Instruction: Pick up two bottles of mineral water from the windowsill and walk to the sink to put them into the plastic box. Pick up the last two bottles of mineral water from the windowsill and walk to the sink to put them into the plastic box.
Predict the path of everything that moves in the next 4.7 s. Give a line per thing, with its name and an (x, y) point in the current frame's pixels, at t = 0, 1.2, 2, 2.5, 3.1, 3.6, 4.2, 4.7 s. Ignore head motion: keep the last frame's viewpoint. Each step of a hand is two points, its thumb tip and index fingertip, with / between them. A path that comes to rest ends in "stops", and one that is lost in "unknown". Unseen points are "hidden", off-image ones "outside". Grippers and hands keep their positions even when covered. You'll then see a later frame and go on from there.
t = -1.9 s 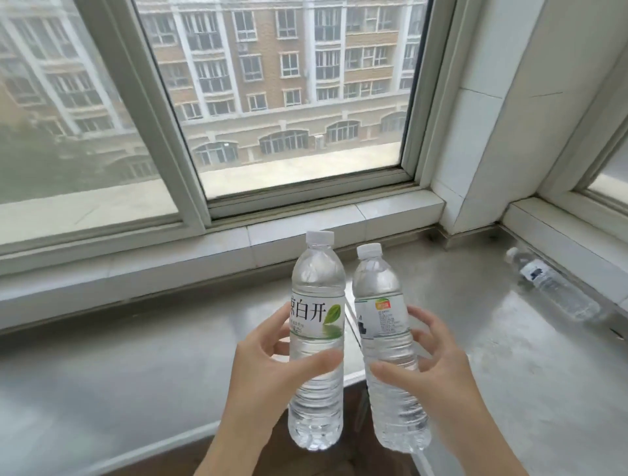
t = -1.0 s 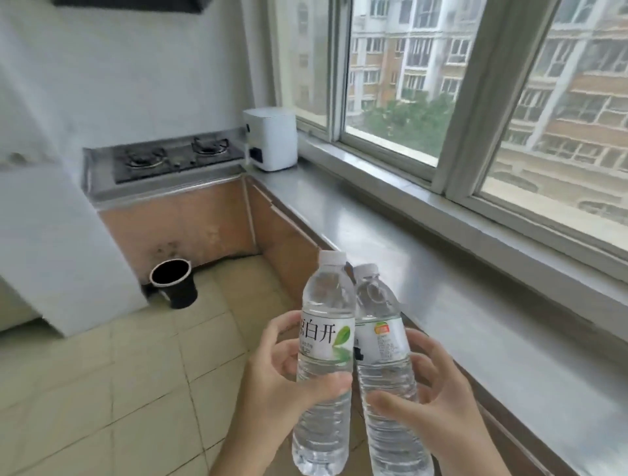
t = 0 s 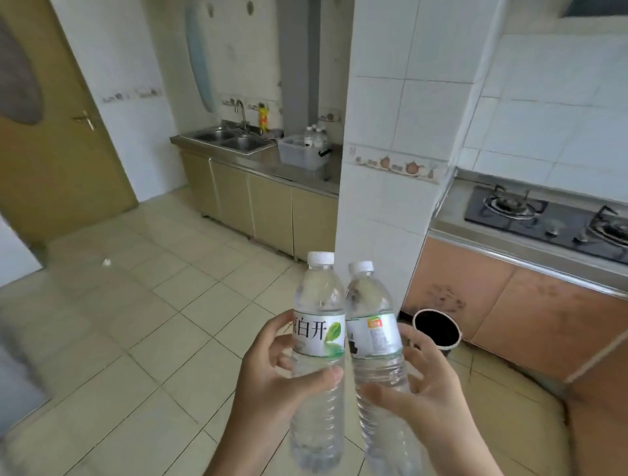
water bottle with green leaf label: (318, 363) (279, 148) (278, 119) (302, 118) (306, 141) stops
water bottle with white and orange label: (380, 368) (302, 157) (296, 131) (317, 129) (315, 143) stops
left hand: (342, 384)/(306, 312) (287, 148)/(272, 137) (282, 120)/(277, 113) (305, 121)/(301, 114) (308, 145)/(306, 136) (308, 143)/(306, 137) (300, 133)/(303, 128) (297, 133)/(305, 133)
right hand: (362, 402)/(383, 332) (297, 162)/(303, 148) (289, 134)/(299, 124) (308, 133)/(319, 122) (305, 145)/(314, 137) (305, 140)/(316, 136) (304, 136)/(312, 134) (297, 136)/(306, 139)

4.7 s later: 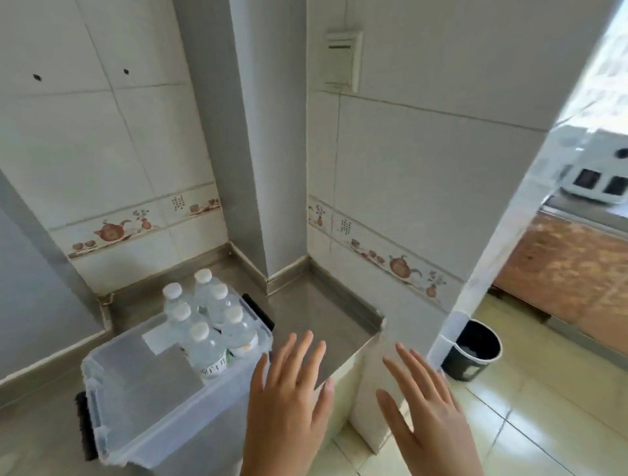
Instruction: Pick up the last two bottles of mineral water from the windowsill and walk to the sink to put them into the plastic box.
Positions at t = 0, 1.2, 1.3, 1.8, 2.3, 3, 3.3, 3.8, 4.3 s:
left hand: (330, 382)/(326, 349) outside outside outside outside unknown
right hand: (380, 393)/(380, 364) outside outside outside unknown

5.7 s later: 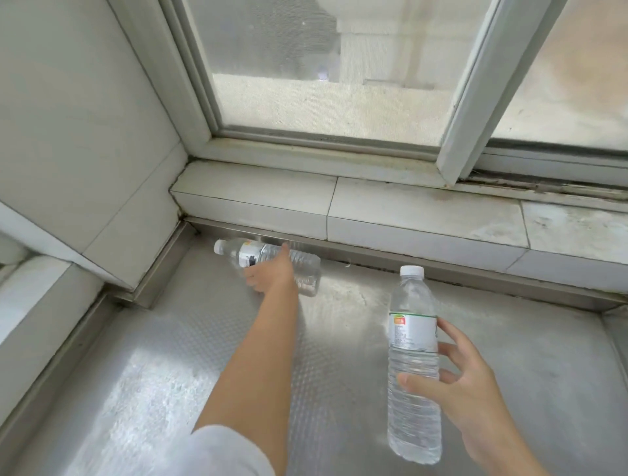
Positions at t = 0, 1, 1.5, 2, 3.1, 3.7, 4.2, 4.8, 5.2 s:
water bottle with white and orange label: (413, 363) outside hidden hidden hidden hidden hidden hidden hidden
water bottle with white, orange and black label: (270, 261) (480, 465) hidden hidden hidden hidden hidden hidden hidden
left hand: (287, 243)/(257, 270) outside/(452, 371) unknown
right hand: (399, 386)/(429, 318) outside unknown

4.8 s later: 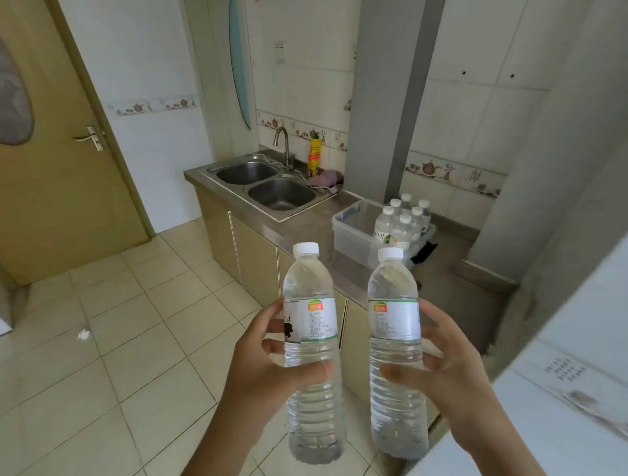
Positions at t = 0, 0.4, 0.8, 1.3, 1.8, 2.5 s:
water bottle with white and orange label: (396, 353) (347, 236) (353, 187) (379, 166) (389, 183) (385, 199)
water bottle with white, orange and black label: (313, 353) (299, 222) (326, 178) (357, 170) (371, 207) (377, 215)
left hand: (332, 379)/(298, 303) (307, 231)/(298, 200) (333, 190)/(326, 161) (361, 182)/(357, 163) (372, 215)/(377, 204) (376, 225)/(378, 208)
right hand: (382, 381)/(403, 304) (334, 252)/(360, 212) (343, 199)/(369, 167) (369, 175)/(388, 155) (376, 187)/(396, 173) (379, 200)/(390, 192)

